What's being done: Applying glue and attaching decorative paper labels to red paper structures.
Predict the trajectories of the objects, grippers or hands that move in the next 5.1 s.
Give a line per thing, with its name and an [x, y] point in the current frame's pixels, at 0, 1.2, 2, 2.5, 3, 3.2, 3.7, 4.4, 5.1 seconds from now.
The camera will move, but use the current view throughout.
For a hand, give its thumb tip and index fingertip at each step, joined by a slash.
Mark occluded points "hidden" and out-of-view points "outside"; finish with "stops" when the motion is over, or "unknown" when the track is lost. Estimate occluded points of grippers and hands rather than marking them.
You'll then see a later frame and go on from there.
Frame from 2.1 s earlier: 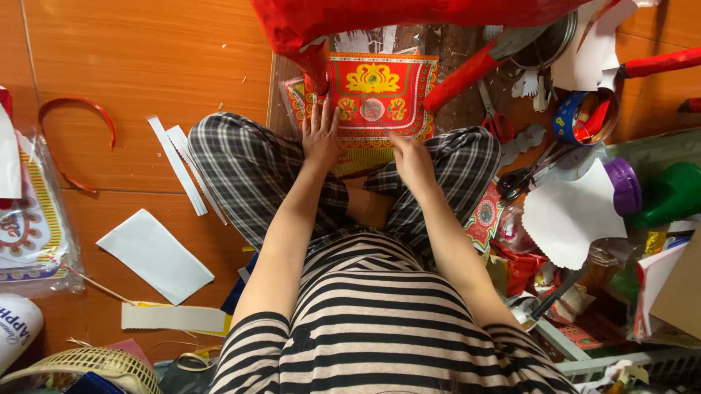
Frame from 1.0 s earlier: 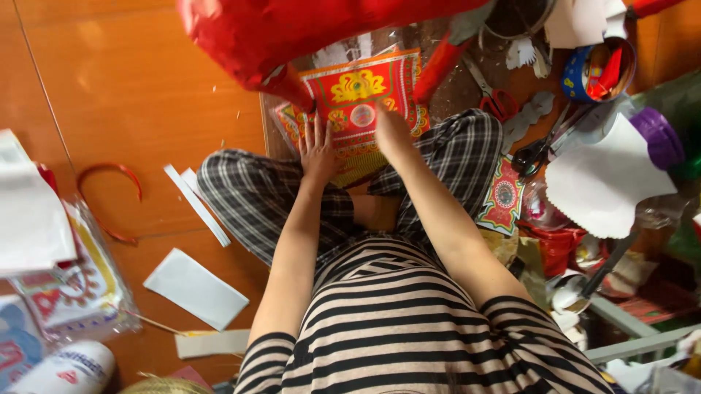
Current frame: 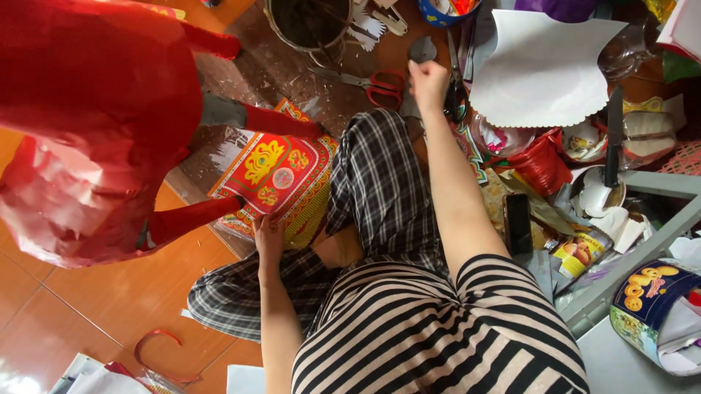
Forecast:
silver-grey paper cutout: [421, 57] [442, 86] [409, 102] [264, 212] [251, 197] [242, 194] [222, 195] [196, 173] [196, 173]
left hand: [285, 220]/[276, 215] [287, 220]/[279, 214] [287, 213]/[280, 206] [286, 184]/[274, 173] [275, 171]/[260, 155] [289, 169]/[274, 153] [294, 168]/[273, 148] [247, 212]/[240, 204] [241, 197]/[258, 195]
right hand: [411, 61]/[413, 77] [423, 104]/[433, 99] [422, 98]/[421, 86] [299, 201]/[304, 199] [300, 185]/[309, 177] [296, 187]/[305, 182] [311, 215]/[296, 198] [292, 221]/[285, 215] [272, 206]/[268, 206]

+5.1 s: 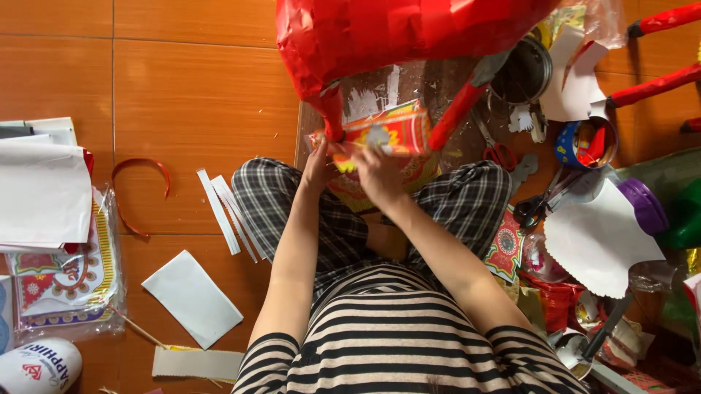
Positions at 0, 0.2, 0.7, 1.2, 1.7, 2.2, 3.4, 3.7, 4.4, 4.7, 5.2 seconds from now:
large red paper horse: [405, 33] [405, 33] [405, 33] [405, 33] [405, 33] [405, 33] [405, 33] [383, 11] [397, 22] [384, 20] [384, 20]
red rectangular decorative sheet with yellow fringe: [378, 137] [381, 173] [359, 177] [388, 90] [395, 82] [397, 80] [399, 84] [379, 93] [379, 105] [385, 105] [385, 105]
serrated paper strip with white back: [235, 213] [235, 213] [235, 213] [235, 213] [235, 213] [235, 213] [235, 213] [235, 213] [235, 213] [235, 213] [219, 192]
left hand: [325, 134]/[328, 143] [339, 145]/[336, 147] [302, 124]/[308, 123] [280, 47]/[278, 62] [292, 53]/[273, 59] [416, 16]/outside outside [324, 58]/[291, 20] [344, 97]/[300, 63] [332, 92]/[289, 64] [201, 183]/[199, 189]
right hand: [356, 161]/[351, 158] [356, 212]/[349, 206] [426, 156]/[420, 140] [503, 59]/[508, 70] [508, 40]/[511, 60] [506, 47]/[507, 43] [553, 9]/outside [453, 81]/[447, 56] [324, 54]/outside [302, 69]/outside [394, 178]/[395, 174]

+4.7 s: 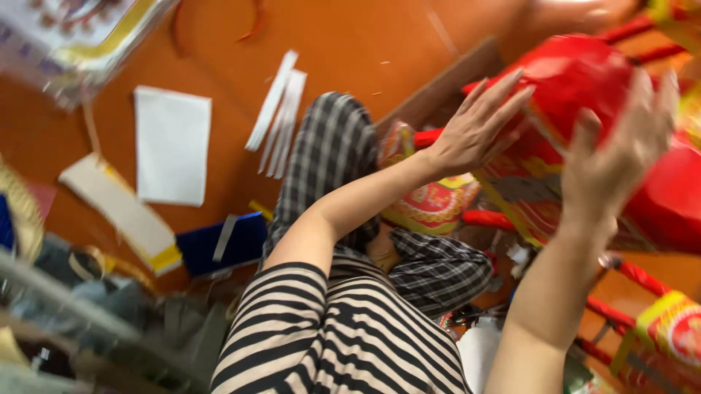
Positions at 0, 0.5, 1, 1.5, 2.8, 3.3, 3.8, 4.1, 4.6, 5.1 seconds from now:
serrated paper strip with white back: [285, 123] [302, 96] [310, 78] [309, 106] [431, 133] [457, 159] [465, 164] [459, 165] [416, 159] [405, 158]
thin dark glue stick: hidden hidden hidden [547, 236] [520, 251] [463, 197] [467, 196] [459, 196] [562, 232] hidden
left hand: [517, 132]/[524, 86] [301, 75]/[294, 79] [318, 89]/[309, 82] [345, 96]/[350, 93] [430, 139]/[438, 130] [462, 155]/[477, 135] [466, 162]/[485, 142] [459, 168]/[474, 145] [420, 135]/[430, 111] [410, 142]/[413, 122]
right hand: [585, 117]/[636, 73] [461, 223]/[462, 220] [511, 250]/[514, 249] [529, 232]/[539, 232] [558, 271]/[546, 263] [472, 233]/[471, 215] [472, 236]/[470, 218] [468, 233]/[465, 217] [553, 254]/[554, 249] [434, 192]/[440, 178]

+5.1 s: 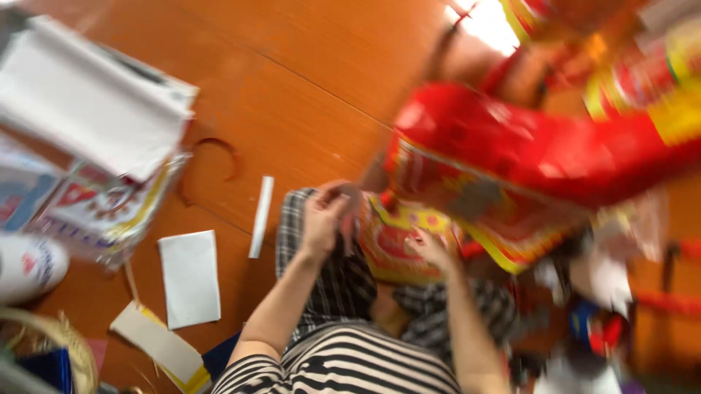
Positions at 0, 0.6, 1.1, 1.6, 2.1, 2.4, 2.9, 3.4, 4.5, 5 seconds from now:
large red paper horse: [515, 148] [545, 154] [569, 191] [581, 190] [580, 187] [585, 188] [573, 190] [590, 181] [543, 123] [530, 132]
serrated paper strip with white back: [349, 213] [371, 202] [432, 183] [531, 176] [544, 201] [545, 200] [513, 187] hidden hidden hidden
left hand: [347, 199]/[344, 183] [371, 195]/[371, 179] [430, 187]/[442, 171] [514, 195]/[538, 184] [538, 248]/[545, 196] [539, 246]/[547, 195] [428, 196]/[448, 179] [405, 218]/[398, 200] [386, 206]/[383, 182] [375, 206]/[375, 195]
right hand: [408, 241]/[411, 227] [405, 200]/[416, 200] [411, 243]/[424, 242] [413, 262]/[418, 248] [416, 260]/[422, 246] [414, 258]/[419, 245] [402, 242]/[410, 238] [432, 268]/[428, 266] [477, 231]/[498, 224] [524, 294]/[525, 290]

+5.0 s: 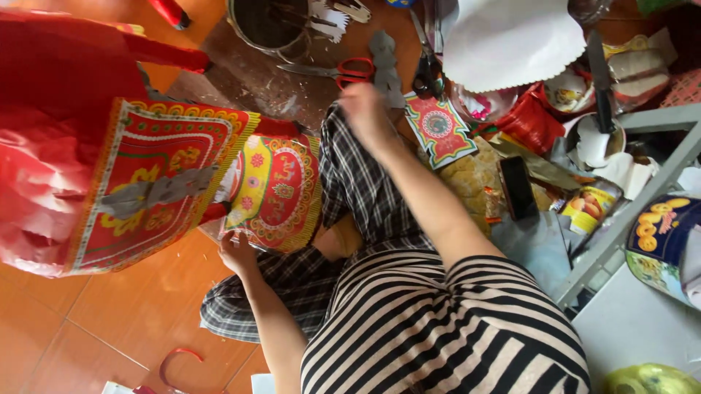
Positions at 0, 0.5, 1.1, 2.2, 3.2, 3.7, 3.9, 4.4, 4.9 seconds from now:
thin dark glue stick: [307, 19] [307, 19] [307, 19] [257, 62] [271, 220] [227, 227] [240, 243] [255, 231] [268, 213]
green-edged red medallion label with white back: [438, 126] [436, 126] [431, 111] [289, 204] [285, 177] [270, 189] [273, 177] [273, 184] [282, 179]
left hand: [244, 226]/[232, 225] [271, 227]/[265, 222] [291, 223]/[287, 212] [284, 223]/[280, 215] [283, 199]/[278, 194] [258, 212]/[263, 205] [255, 203]/[262, 200] [258, 210]/[265, 203] [286, 205]/[279, 199]
right hand: [341, 102]/[341, 94] [426, 141]/[432, 142] [413, 142]/[421, 135] [310, 88]/[301, 68] [327, 210]/[317, 195] [294, 221]/[269, 207] [307, 240]/[291, 226] [311, 233]/[302, 216] [315, 215]/[297, 200]

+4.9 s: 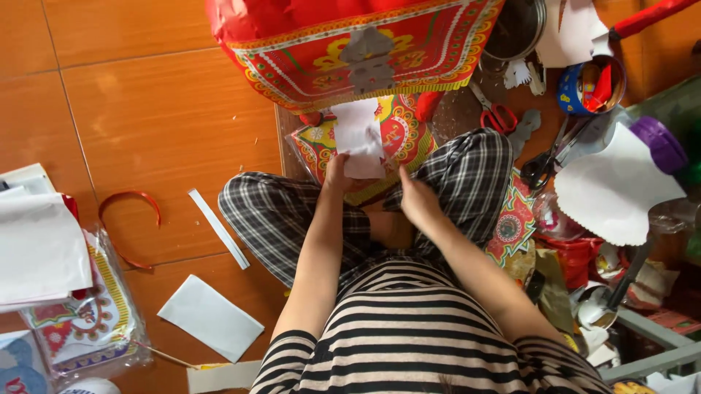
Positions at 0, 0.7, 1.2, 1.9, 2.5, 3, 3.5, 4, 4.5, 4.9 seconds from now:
thin dark glue stick: [394, 166] [369, 141] [391, 124] [509, 76] [512, 91] [515, 109] [515, 109] [515, 109] hidden hidden
green-edged red medallion label with white back: [358, 138] [353, 139] [353, 138] [359, 149] [377, 189] [378, 188] [365, 172] [332, 169] [320, 142] outside
left hand: [363, 164]/[354, 153] [355, 148]/[350, 156] [349, 145]/[344, 153] [356, 163]/[350, 163] [349, 199]/[350, 188] [349, 203]/[356, 207] [341, 190]/[347, 191] [282, 183]/[283, 158] [298, 136]/[292, 117] outside
right hand: [406, 194]/[396, 170] [383, 166]/[374, 150] [405, 159]/[399, 140] [505, 116]/[509, 102] [404, 149]/[394, 124] [396, 140]/[386, 137] [402, 124]/[393, 111] [344, 180]/[347, 166] [349, 168]/[330, 161] outside

